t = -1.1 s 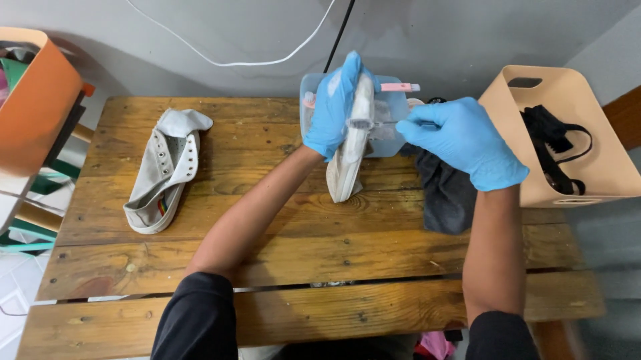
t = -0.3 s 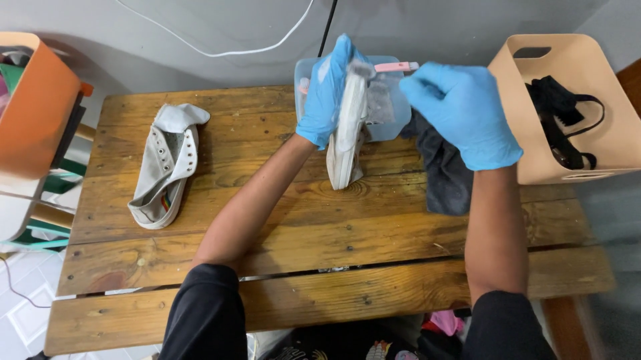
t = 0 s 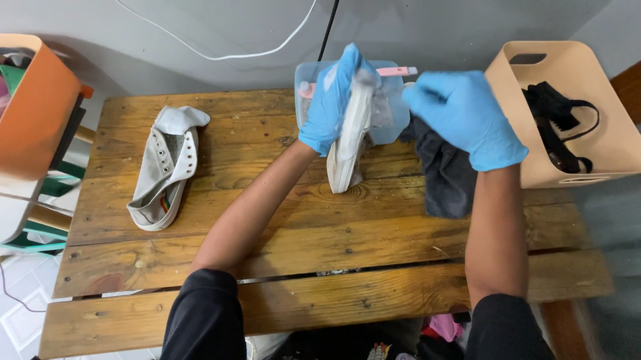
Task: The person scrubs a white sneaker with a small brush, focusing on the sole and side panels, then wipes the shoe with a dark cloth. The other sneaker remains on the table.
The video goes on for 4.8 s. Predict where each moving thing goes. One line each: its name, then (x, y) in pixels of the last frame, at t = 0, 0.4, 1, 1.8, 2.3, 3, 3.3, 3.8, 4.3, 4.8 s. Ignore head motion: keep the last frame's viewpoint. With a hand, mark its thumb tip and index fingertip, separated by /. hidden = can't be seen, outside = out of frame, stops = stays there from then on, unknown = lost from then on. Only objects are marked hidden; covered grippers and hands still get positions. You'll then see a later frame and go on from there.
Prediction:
white sneaker with rainbow stripe: (350, 135) (346, 134) (350, 130) (347, 132) (347, 133) (345, 137) (342, 140) (339, 137) (322, 144) (326, 138)
clear toothbrush: (395, 86) (394, 89) (406, 98) (382, 125) (360, 122) (390, 104) (384, 106) (393, 111) (398, 111) (390, 148)
left hand: (349, 51)/(358, 87) (346, 49)/(363, 85) (350, 45)/(370, 81) (340, 40)/(363, 81) (339, 41)/(367, 78) (338, 49)/(360, 89) (350, 54)/(366, 94) (357, 75)/(379, 83) (340, 71)/(364, 78) (341, 84)/(349, 92)
right hand: (412, 95)/(439, 115) (407, 98)/(430, 118) (417, 94)/(438, 111) (404, 110)/(422, 130) (401, 107)/(417, 133) (396, 104)/(420, 123) (405, 102)/(419, 120) (386, 102)/(400, 121) (425, 105)/(421, 124) (399, 149)/(392, 160)

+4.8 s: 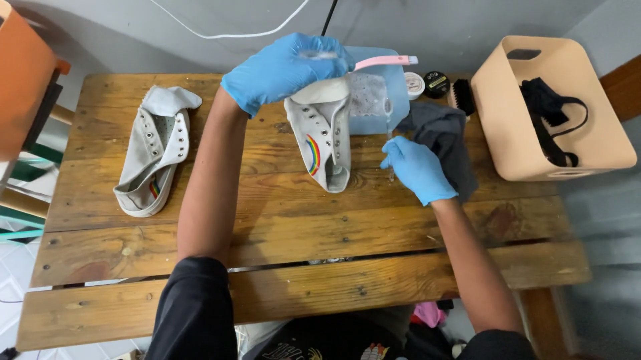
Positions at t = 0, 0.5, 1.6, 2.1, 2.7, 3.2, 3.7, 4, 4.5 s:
white sneaker with rainbow stripe: (320, 128) (330, 122) (329, 143) (326, 129) (322, 113) (318, 128) (316, 112) (328, 122) (337, 140)
dark gray cloth: (443, 146) (445, 145) (334, 151) (335, 93) (362, 99) (392, 99) (339, 170) (382, 115) (362, 102)
left hand: (338, 71)/(345, 80) (347, 73)/(341, 71) (326, 88)/(332, 55) (352, 98)/(337, 66) (323, 114)/(318, 70) (327, 94)/(323, 86) (307, 64)/(296, 69) (345, 80)/(323, 75) (343, 67)/(353, 70)
right hand: (391, 142)/(383, 153) (430, 140)/(470, 118) (325, 101)/(348, 69) (327, 67)/(350, 41) (380, 36)/(366, 27) (410, 49)/(417, 16) (348, 132)/(353, 120) (392, 85)/(400, 61) (360, 94)/(365, 72)

